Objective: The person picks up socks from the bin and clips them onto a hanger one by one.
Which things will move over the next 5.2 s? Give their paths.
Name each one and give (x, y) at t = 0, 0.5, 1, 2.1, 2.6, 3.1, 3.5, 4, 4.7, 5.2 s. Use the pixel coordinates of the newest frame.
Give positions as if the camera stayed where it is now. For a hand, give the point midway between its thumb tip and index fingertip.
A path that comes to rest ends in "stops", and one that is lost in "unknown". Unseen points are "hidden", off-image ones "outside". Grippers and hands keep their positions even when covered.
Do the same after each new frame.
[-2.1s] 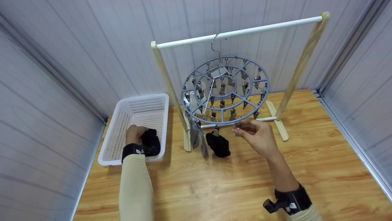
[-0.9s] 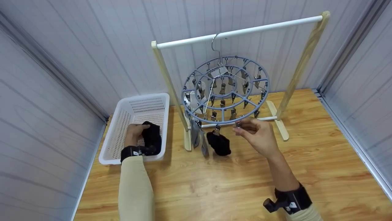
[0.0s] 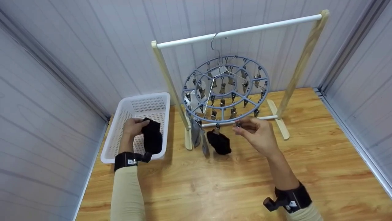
black sock: (153, 135) (153, 130) (153, 129) (177, 143) (185, 145) (194, 149) (204, 151) (209, 154) (212, 154) (213, 155)
left hand: (145, 120) (146, 116) (144, 116) (166, 133) (176, 135) (186, 137) (197, 139) (204, 142) (208, 143) (210, 143)
right hand: (233, 126) (233, 125) (233, 125) (233, 125) (233, 126) (229, 128) (222, 132) stops

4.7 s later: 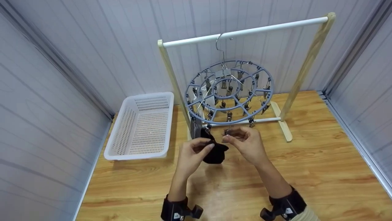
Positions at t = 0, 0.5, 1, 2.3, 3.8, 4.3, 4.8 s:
black sock: (215, 153) (216, 155) (218, 155) (218, 155) (227, 150) (229, 149) (230, 149)
left hand: (211, 143) (213, 143) (214, 143) (212, 141) (199, 137) (193, 135) (193, 136)

